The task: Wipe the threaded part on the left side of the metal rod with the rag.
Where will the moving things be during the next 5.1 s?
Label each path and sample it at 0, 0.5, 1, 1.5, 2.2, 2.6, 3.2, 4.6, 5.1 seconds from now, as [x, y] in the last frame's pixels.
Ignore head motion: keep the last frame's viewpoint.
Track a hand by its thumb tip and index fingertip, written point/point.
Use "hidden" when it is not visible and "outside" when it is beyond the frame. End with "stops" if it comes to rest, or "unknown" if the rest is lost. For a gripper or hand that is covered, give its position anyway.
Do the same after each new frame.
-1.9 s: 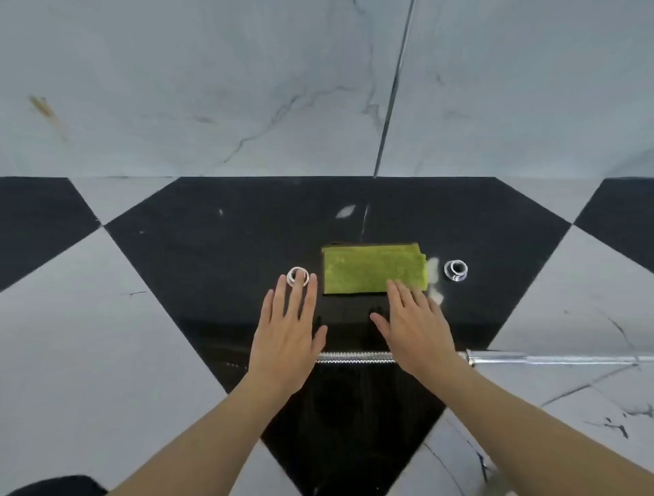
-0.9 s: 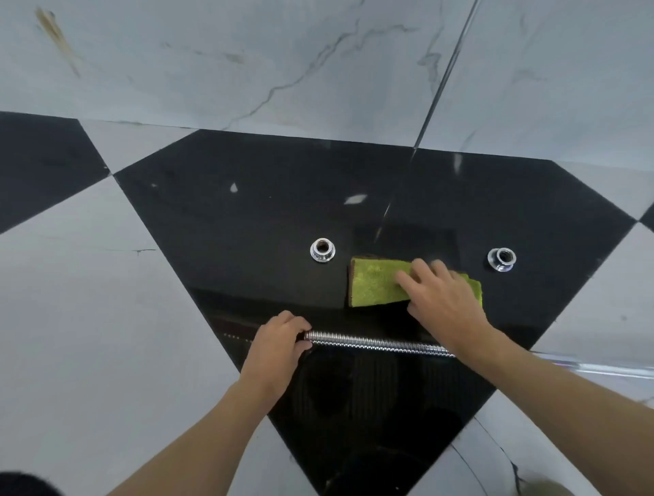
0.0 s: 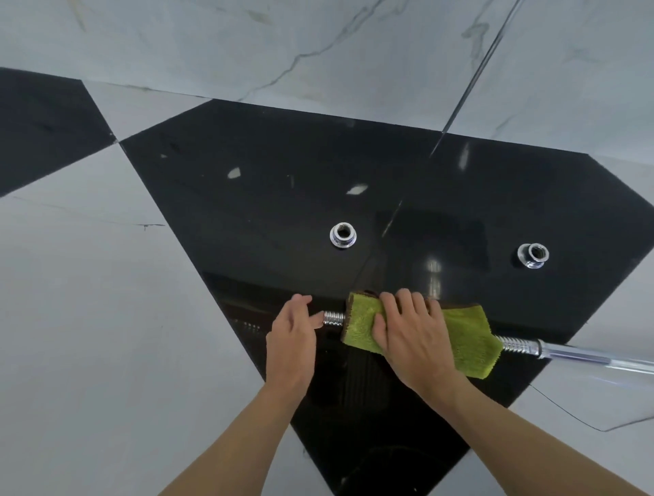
green rag with brown trim: [421, 333] [414, 330] [448, 325] [414, 315] [408, 295] [462, 295] [407, 272] [427, 294] [476, 312]
chrome rod with threaded end: [506, 345] [500, 343] [532, 344] [501, 328] [495, 304] [543, 294] [499, 273] [511, 298] [557, 316]
left hand: [297, 297]/[314, 293] [305, 301]/[317, 294] [318, 294]/[320, 285] [313, 282]/[330, 280] [325, 262]/[336, 266] [323, 244]/[329, 247] [328, 238]/[346, 251] [317, 259]/[331, 272] [315, 274]/[327, 284]
right hand: [380, 310]/[391, 304] [374, 312]/[404, 311] [412, 298]/[435, 307] [380, 297]/[402, 295] [372, 276]/[390, 274] [431, 275]/[449, 274] [374, 253]/[389, 252] [398, 276]/[406, 272] [444, 288]/[453, 290]

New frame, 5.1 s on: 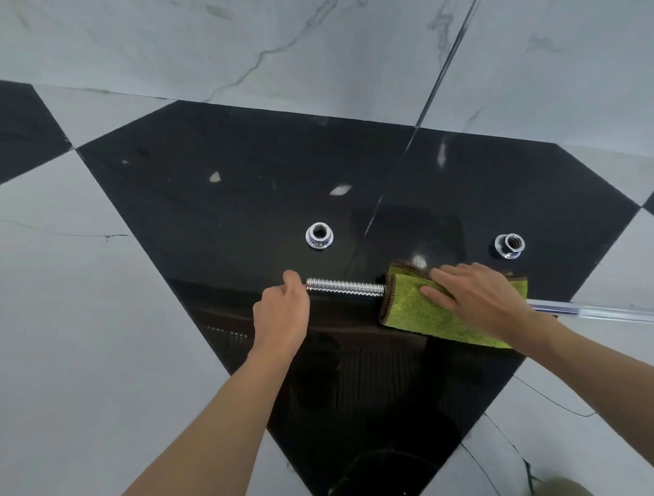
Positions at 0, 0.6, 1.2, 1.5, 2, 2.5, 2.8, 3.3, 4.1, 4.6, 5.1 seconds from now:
green rag with brown trim: [456, 306] [402, 323] [431, 342] [380, 351] [481, 358] [447, 333] [443, 327] [488, 311] [503, 291] [475, 301] [508, 308]
chrome rod with threaded end: [533, 306] [490, 325] [516, 345] [488, 356] [571, 361] [537, 333] [532, 327] [576, 312] [602, 289] [561, 297] [600, 306]
left hand: [289, 277]/[304, 287] [294, 308]/[285, 297] [298, 326]/[286, 305] [286, 330]/[283, 310] [295, 302]/[301, 330] [301, 278]/[310, 312] [305, 277]/[315, 298] [308, 265]/[316, 274] [327, 257]/[335, 280] [326, 270]/[330, 262] [317, 321]/[317, 305]
right hand: [423, 284]/[433, 285] [370, 308]/[378, 303] [393, 326]/[402, 319] [338, 336]/[351, 325] [445, 341]/[453, 334] [410, 315]/[424, 313] [410, 310]/[423, 305] [455, 289]/[472, 289] [476, 271]/[493, 271] [440, 281]/[453, 281] [487, 288]/[496, 287]

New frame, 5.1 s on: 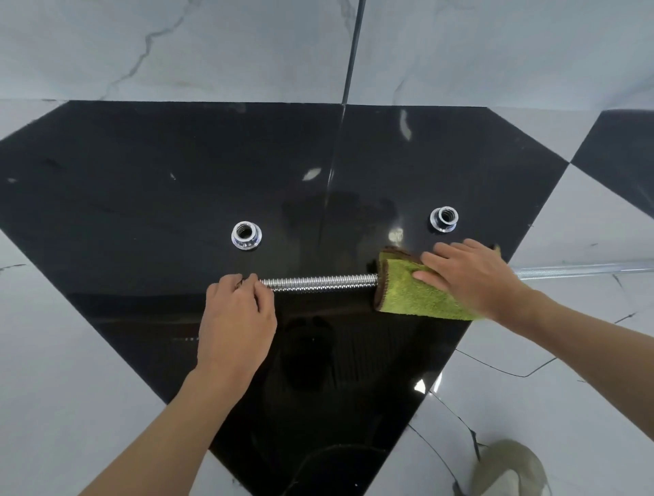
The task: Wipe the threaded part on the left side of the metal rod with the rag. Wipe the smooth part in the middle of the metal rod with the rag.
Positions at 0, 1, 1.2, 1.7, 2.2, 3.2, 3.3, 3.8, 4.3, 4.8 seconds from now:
green rag with brown trim: [441, 285] [426, 316] [456, 318] [392, 324] [478, 312] [567, 288] [596, 284] [534, 277] [576, 265] [548, 257]
chrome rod with threaded end: [521, 273] [513, 304] [552, 309] [475, 312] [555, 306] [484, 290] [496, 285] [455, 274] [484, 263] [462, 253]
left hand: [249, 328]/[248, 311] [302, 338]/[297, 301] [301, 351]/[298, 312] [305, 350]/[297, 311] [344, 330]/[321, 297] [434, 277]/[404, 255] [427, 271]/[398, 242] [422, 256]/[399, 220] [426, 233]/[393, 196] [418, 212]/[389, 181]
right hand: [418, 268]/[431, 265] [400, 300]/[417, 294] [434, 304]/[448, 297] [356, 307]/[375, 301] [445, 297]/[469, 298] [528, 271]/[534, 272] [561, 264]/[563, 264] [491, 255]/[502, 263] [542, 245]/[544, 247] [510, 235]/[516, 242]

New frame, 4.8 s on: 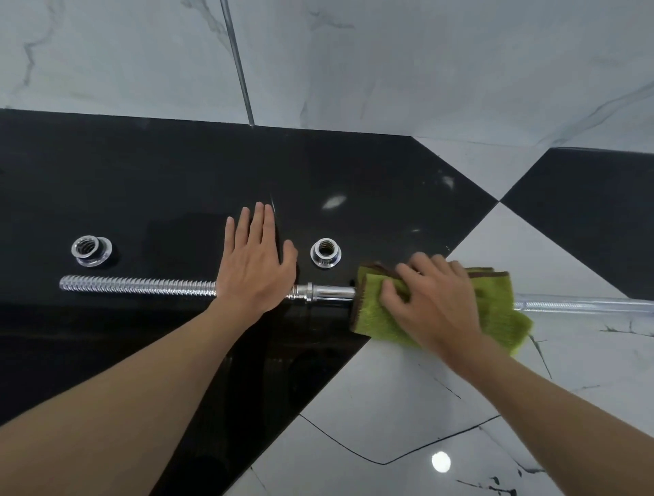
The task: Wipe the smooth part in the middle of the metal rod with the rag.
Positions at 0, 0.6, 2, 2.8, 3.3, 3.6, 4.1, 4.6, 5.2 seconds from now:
green rag with brown trim: [437, 308] [455, 316] [507, 370] [435, 405] [520, 403] [526, 409] outside [524, 366] outside
chrome rod with threaded end: [343, 294] [353, 303] [366, 354] [331, 390] [386, 390] [425, 396] [516, 381] [609, 363] [480, 335]
left hand: [286, 241]/[263, 204] [282, 260]/[261, 219] [287, 304]/[266, 263] [278, 369]/[259, 313] [281, 363]/[267, 315] [408, 382]/[404, 339] [419, 357]/[383, 313] [413, 316]/[389, 271] [408, 288]/[383, 244]
right hand: [393, 277]/[407, 286] [410, 288]/[425, 293] [453, 332]/[481, 353] [382, 368]/[414, 384] [473, 356]/[502, 369] [478, 372]/[498, 379] [641, 357]/[647, 369] [475, 334]/[493, 345] [647, 318]/[649, 331]

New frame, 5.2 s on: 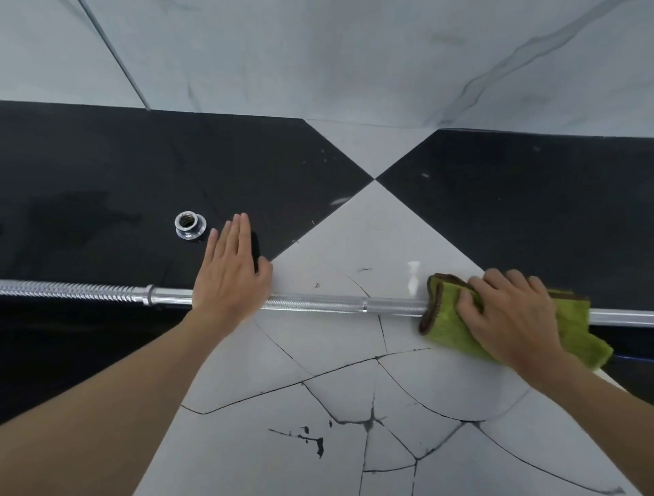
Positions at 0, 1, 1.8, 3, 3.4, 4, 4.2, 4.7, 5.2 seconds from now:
green rag with brown trim: [511, 322] [496, 296] [376, 315] [367, 357] [461, 366] [424, 394] [404, 397] [525, 388] outside
chrome rod with threaded end: [332, 304] [345, 283] [286, 302] [273, 341] [329, 347] [315, 377] [301, 379] [412, 366] [505, 346]
left hand: [258, 258]/[239, 216] [260, 221]/[253, 190] [266, 258]/[249, 219] [254, 318]/[243, 276] [278, 296]/[267, 256] [277, 346]/[261, 297] [276, 348]/[260, 302] [297, 331]/[281, 293] [453, 332]/[410, 287]
right hand: [473, 284]/[484, 298] [456, 266]/[465, 271] [333, 285]/[353, 294] [321, 325]/[339, 338] [416, 336]/[428, 340] [373, 365]/[388, 370] [357, 368]/[376, 369] [482, 353]/[496, 359] [614, 334]/[613, 341]

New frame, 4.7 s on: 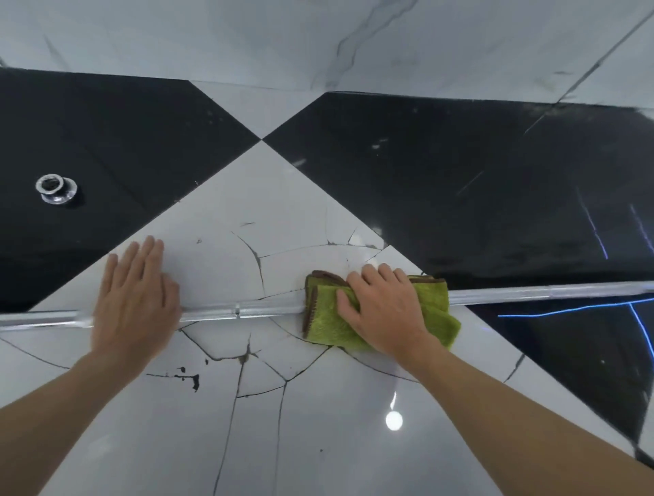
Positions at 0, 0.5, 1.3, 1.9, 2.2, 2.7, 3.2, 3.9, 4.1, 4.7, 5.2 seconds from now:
green rag with brown trim: [379, 311] [488, 283] [420, 255] [481, 234] [395, 232] [483, 231] [503, 242] [425, 274] [469, 274] [460, 289] [437, 299]
chrome rod with threaded end: [291, 307] [367, 280] [338, 252] [358, 234] [316, 231] [357, 229] [361, 243] [340, 271] [366, 272] [367, 288] [351, 299]
left hand: [166, 280]/[156, 248] [313, 269]/[284, 236] [306, 220]/[284, 188] [305, 192]/[283, 161] [301, 185]/[286, 157] [299, 185]/[286, 157] [302, 210]/[284, 177] [308, 257]/[286, 222] [310, 259]/[287, 223] [320, 257]/[299, 218] [318, 276]/[299, 241]
right hand: [343, 286]/[361, 292] [453, 262]/[460, 269] [382, 238]/[393, 245] [448, 212]/[448, 222] [359, 211]/[368, 223] [451, 212]/[452, 217] [471, 221]/[471, 230] [386, 252]/[397, 262] [430, 252]/[437, 261] [418, 267]/[428, 278] [396, 279]/[411, 288]

